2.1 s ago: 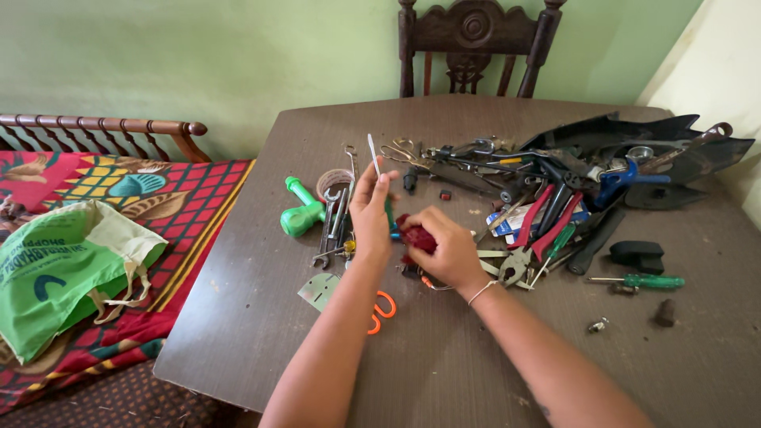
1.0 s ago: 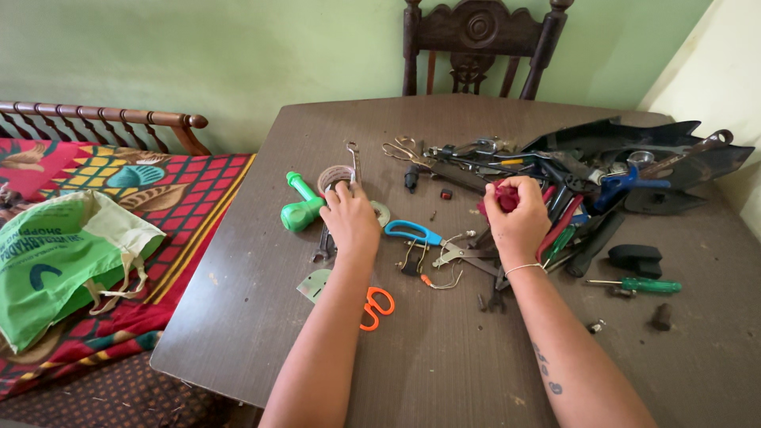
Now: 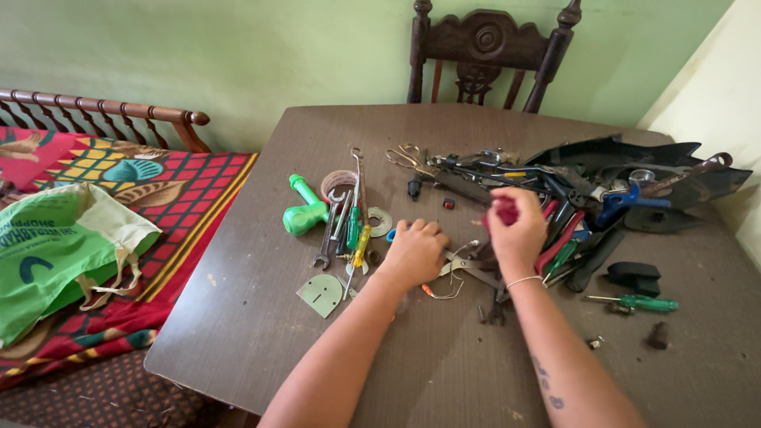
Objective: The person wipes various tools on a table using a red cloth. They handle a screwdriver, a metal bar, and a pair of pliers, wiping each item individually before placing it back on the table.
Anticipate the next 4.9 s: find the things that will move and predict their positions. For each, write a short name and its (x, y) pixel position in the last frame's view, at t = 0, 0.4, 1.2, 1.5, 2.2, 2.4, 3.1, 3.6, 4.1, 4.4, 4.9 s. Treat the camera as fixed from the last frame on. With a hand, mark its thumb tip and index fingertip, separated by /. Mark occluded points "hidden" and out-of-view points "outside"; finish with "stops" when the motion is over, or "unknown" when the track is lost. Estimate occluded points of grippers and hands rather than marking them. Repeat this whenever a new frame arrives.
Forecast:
red cloth: (505, 213) (517, 214) (506, 212) (500, 213) (473, 199) (487, 197) (510, 224) (482, 212) (502, 215) (509, 223) (517, 246)
long metal bar with bolt head: hidden (483, 242) (462, 225) (457, 224) hidden hidden (505, 233) (495, 226) (486, 220) (501, 234) (515, 239)
left hand: (439, 258)/(441, 246) (476, 273)/(488, 252) (455, 248)/(450, 242) (452, 241)/(437, 229) (463, 224)/(474, 216) (474, 234)/(471, 237) (492, 259)/(487, 273) (457, 226)/(469, 225) (479, 244)/(482, 254) (495, 257)/(479, 260) (494, 248)/(505, 272)
right hand: (495, 206)/(497, 194) (520, 193)/(530, 189) (500, 193)/(507, 188) (492, 197)/(499, 191) (453, 211)/(457, 186) (474, 202)/(505, 163) (531, 189)/(514, 209) (466, 224)/(478, 176) (493, 201)/(488, 189) (549, 196)/(504, 209) (536, 204)/(522, 224)

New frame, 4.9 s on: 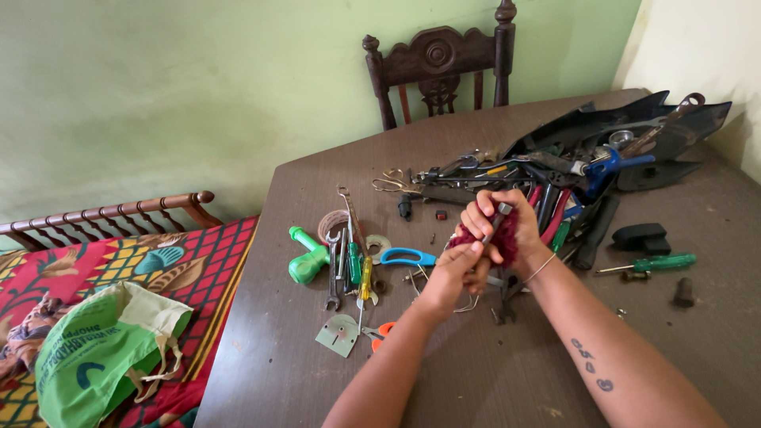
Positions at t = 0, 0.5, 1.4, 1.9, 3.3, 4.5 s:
red cloth: (496, 237) (482, 238) (444, 240) (468, 241) (448, 231) (452, 243)
long metal bar with bolt head: (491, 231) (454, 224) (423, 219) (428, 245) (436, 246) (431, 232)
left hand: (476, 244)/(495, 264) (437, 221)/(437, 223) (421, 217)/(433, 206) (414, 216)/(430, 228) (413, 220)/(431, 198) (412, 216)/(432, 209)
right hand: (501, 192)/(495, 215) (480, 197)/(477, 209) (427, 243)/(431, 230) (492, 197)/(482, 207) (433, 219)/(430, 210) (431, 242)/(436, 231)

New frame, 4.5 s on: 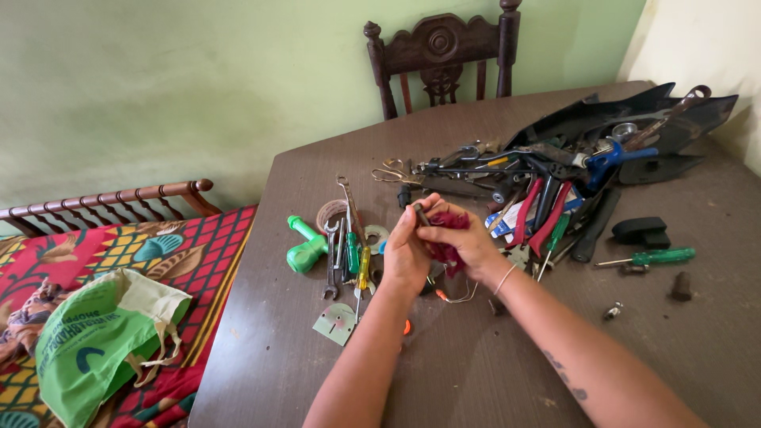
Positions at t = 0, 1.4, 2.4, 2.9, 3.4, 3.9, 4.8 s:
red cloth: (446, 235) (440, 254) (454, 238) (453, 239) (469, 231) (461, 233) (464, 241)
long metal bar with bolt head: (424, 224) (399, 230) (422, 211) (421, 210) (448, 217) stops
left hand: (406, 207)/(426, 201) (375, 206)/(374, 205) (394, 208)/(382, 210) (396, 210)/(386, 212) (431, 221)/(427, 221) (444, 222)/(444, 217) (442, 217)/(448, 230)
right hand: (425, 234)/(430, 223) (420, 253)/(411, 231) (445, 207)/(445, 212) (442, 212)/(442, 203) (470, 194)/(466, 201) (445, 207)/(445, 193) (464, 204)/(451, 202)

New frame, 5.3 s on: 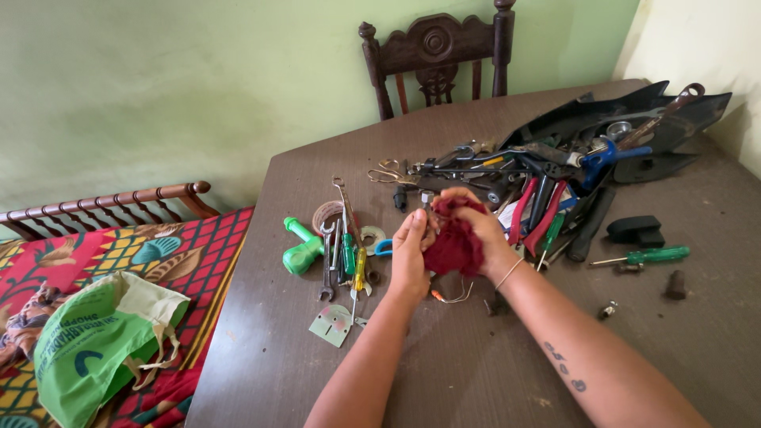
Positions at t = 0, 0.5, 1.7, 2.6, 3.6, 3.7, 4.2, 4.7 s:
red cloth: (453, 241) (455, 246) (460, 243) (443, 228) (438, 226) (429, 223) (453, 216) (465, 220)
long metal bar with bolt head: (427, 212) (433, 220) (439, 218) (426, 207) (417, 200) (415, 197) (452, 199) (450, 209)
left hand: (419, 213)/(431, 227) (427, 215)/(437, 235) (438, 222)/(438, 230) (429, 220)/(423, 196) (421, 223)/(421, 207) (415, 226)/(417, 208) (447, 228)/(446, 208) (443, 228)/(447, 212)
right hand: (452, 209)/(446, 195) (452, 198)/(427, 190) (454, 204)/(437, 203) (428, 213)/(424, 186) (420, 224)/(417, 203) (413, 231)/(407, 205) (441, 206)/(462, 169) (455, 195)/(454, 170)

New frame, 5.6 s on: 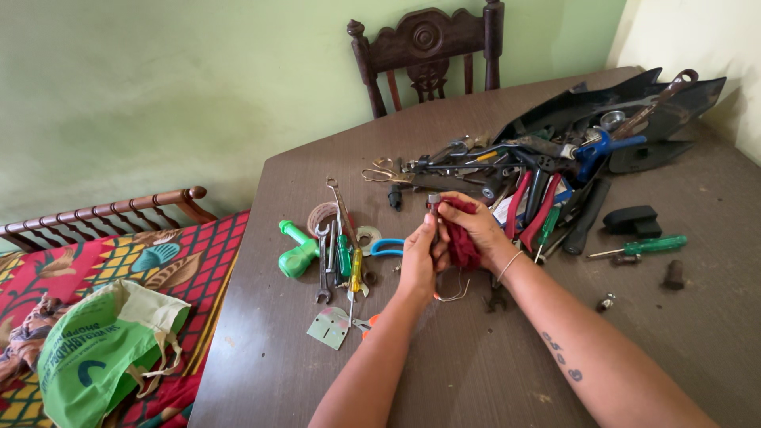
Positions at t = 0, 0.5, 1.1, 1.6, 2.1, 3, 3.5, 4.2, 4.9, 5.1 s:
red cloth: (460, 234) (458, 237) (434, 232) (422, 224) (431, 225) (413, 249) (429, 239) (405, 239) (419, 273) (420, 260)
long metal bar with bolt head: (433, 221) (428, 216) (403, 215) (390, 207) (394, 224) (375, 221) (399, 247) (363, 244) stops
left hand: (426, 216)/(442, 240) (431, 219)/(445, 217) (423, 227)/(418, 206) (401, 217)/(396, 203) (407, 214)/(424, 219) (384, 211)/(388, 203) (400, 214)/(413, 202) (369, 211)/(383, 195) (371, 210)/(387, 193) (385, 219)/(397, 195)
right hand: (443, 206)/(436, 201) (441, 207)/(434, 209) (425, 218)/(418, 189) (417, 220)/(407, 192) (420, 220)/(428, 216) (401, 241)/(389, 230) (414, 217)/(410, 206) (388, 262)/(381, 223) (386, 271)/(398, 258) (392, 240)/(400, 230)

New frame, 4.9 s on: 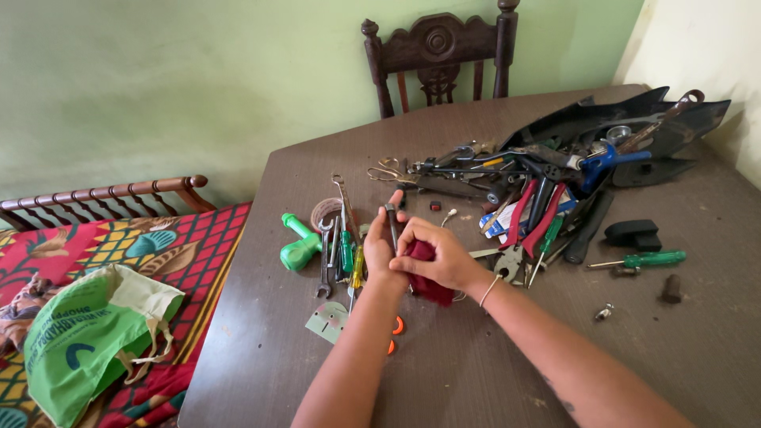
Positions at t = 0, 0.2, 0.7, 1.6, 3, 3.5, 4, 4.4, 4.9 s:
red cloth: (428, 271) (429, 259) (438, 245) (451, 236) (488, 223) (487, 225) (482, 227) (442, 224) (435, 240)
long metal bar with bolt head: (396, 239) (401, 238) (403, 233) (269, 241) (216, 335) stops
small black and brass metal clip: (417, 279) (417, 279) (417, 279) (417, 279) (417, 279) (417, 279) (430, 252) (442, 228) (433, 224)
left hand: (381, 206)/(397, 190) (395, 216)/(408, 193) (409, 207)/(415, 188) (327, 211)/(323, 197) (405, 258)/(410, 247) (410, 267)/(399, 259) (421, 277)/(410, 266) (429, 220)/(428, 215) (413, 220)/(414, 215)
right hand: (395, 268)/(408, 255) (402, 237)/(410, 228) (426, 213)/(431, 211) (442, 200)/(450, 202) (482, 184)/(490, 185) (477, 185)/(486, 186) (469, 191)/(478, 191) (434, 211)/(432, 196) (429, 217)/(418, 199)

